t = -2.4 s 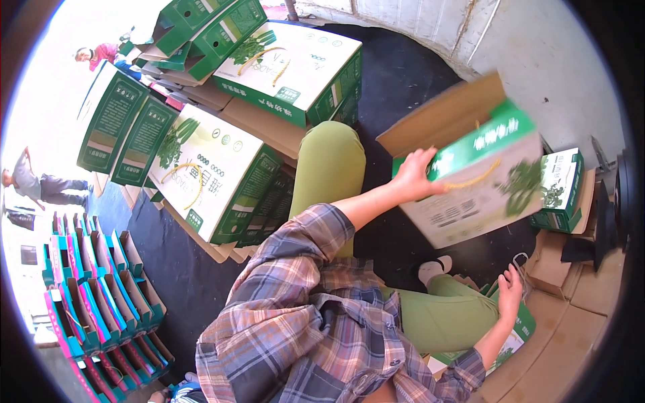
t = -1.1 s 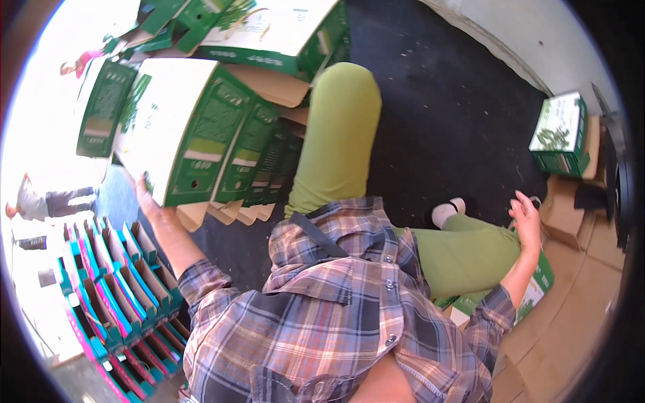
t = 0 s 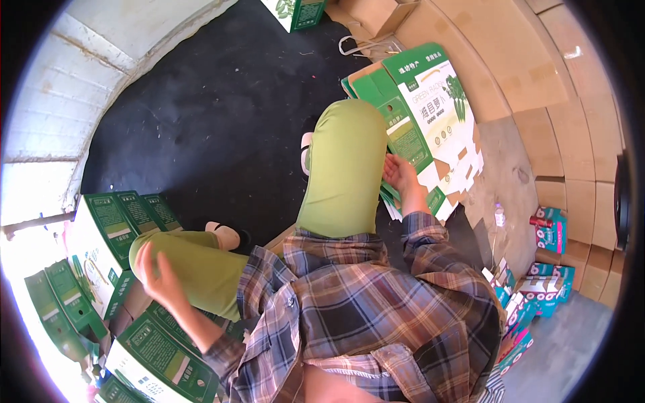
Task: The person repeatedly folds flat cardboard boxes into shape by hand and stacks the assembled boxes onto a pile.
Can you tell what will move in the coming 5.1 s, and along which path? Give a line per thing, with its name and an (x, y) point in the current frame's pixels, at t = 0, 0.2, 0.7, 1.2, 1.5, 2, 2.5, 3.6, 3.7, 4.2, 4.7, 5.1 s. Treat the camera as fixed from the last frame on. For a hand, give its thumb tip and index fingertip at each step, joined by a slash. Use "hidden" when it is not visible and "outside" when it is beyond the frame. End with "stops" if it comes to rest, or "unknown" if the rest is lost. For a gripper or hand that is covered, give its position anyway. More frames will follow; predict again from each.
green and white cardboard radish box: (428, 123) (434, 126) (437, 115) (468, 56) outside (163, 158) (165, 168) (163, 177) (161, 175) (161, 177) (158, 182) (143, 199)
left hand: (157, 259)/(147, 249) (207, 215)/(203, 203) (223, 219)/(218, 205) (220, 215)/(214, 201) (197, 207)/(192, 195) (120, 215)/(127, 202) (145, 211)/(142, 200) (156, 205)/(154, 198) (141, 211)/(140, 206) (135, 214)/(109, 212) (164, 192)/(153, 183) (194, 213)/(168, 187)
right hand: (394, 151)/(387, 152) (404, 163)/(395, 162) (444, 155)/(435, 150) (472, 121)/(475, 115) (483, 68)/(484, 53) (306, 24)/(299, 21) (299, 36)/(298, 34) (288, 78)/(284, 67) (286, 81)/(283, 68) (287, 100)/(283, 90) (291, 104)/(287, 97) (293, 120)/(262, 95)

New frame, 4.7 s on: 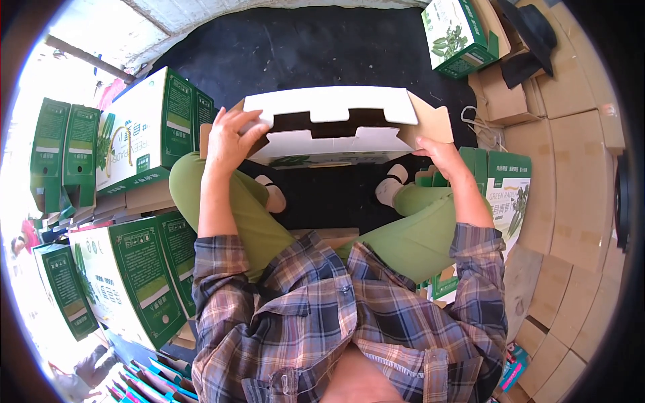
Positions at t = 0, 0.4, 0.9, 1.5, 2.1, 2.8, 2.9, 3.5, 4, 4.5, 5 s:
green and white cardboard radish box: (333, 129) (324, 133) (325, 134) (328, 131) (326, 131) (327, 156) (332, 167) (335, 128) (333, 137) stops
left hand: (265, 126)/(258, 111) (280, 165)/(266, 124) (234, 141)/(211, 120) (284, 142)/(278, 115) (302, 160)/(294, 133) (227, 124)/(228, 124) (243, 120)/(256, 132) (245, 127)/(255, 127) (260, 142)/(259, 138) (269, 141)/(267, 128) (277, 145)/(265, 125)
right hand: (418, 137)/(415, 127) (417, 152)/(405, 112) (395, 143)/(393, 112) (392, 129)/(393, 107) (381, 158)/(377, 125) (417, 111)/(411, 118) (409, 120)/(399, 138) (421, 109)/(412, 116) (408, 149)/(403, 142) (404, 130)/(399, 123) (396, 124)/(392, 126)

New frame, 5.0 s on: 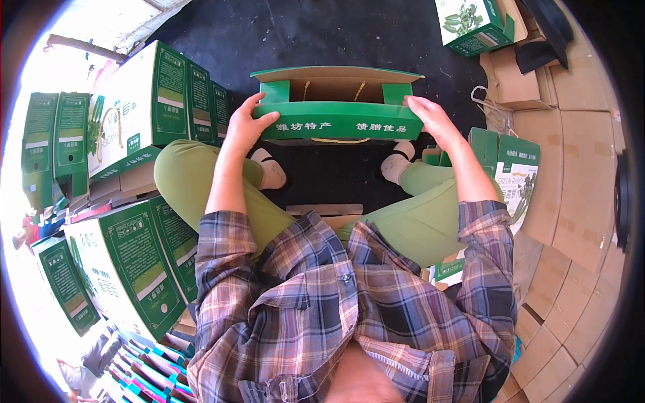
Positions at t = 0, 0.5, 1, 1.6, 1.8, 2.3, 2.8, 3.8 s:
green and white cardboard radish box: (338, 109) (339, 109) (337, 110) (339, 109) (341, 108) (331, 92) outside (101, 102)
left hand: (279, 117)/(266, 95) (294, 128)/(290, 104) (299, 144)/(299, 108) (311, 136)/(314, 100) (317, 143)/(320, 110) (325, 122)/(302, 92) (152, 48)/(158, 43) (83, 134)/(92, 141)
right hand: (409, 98)/(403, 100) (396, 145)/(393, 105) (398, 144)/(392, 108) (403, 142)/(391, 103) (405, 139)/(396, 100) (427, 105)/(428, 77) (427, 106)/(425, 84) (420, 116)/(420, 95)

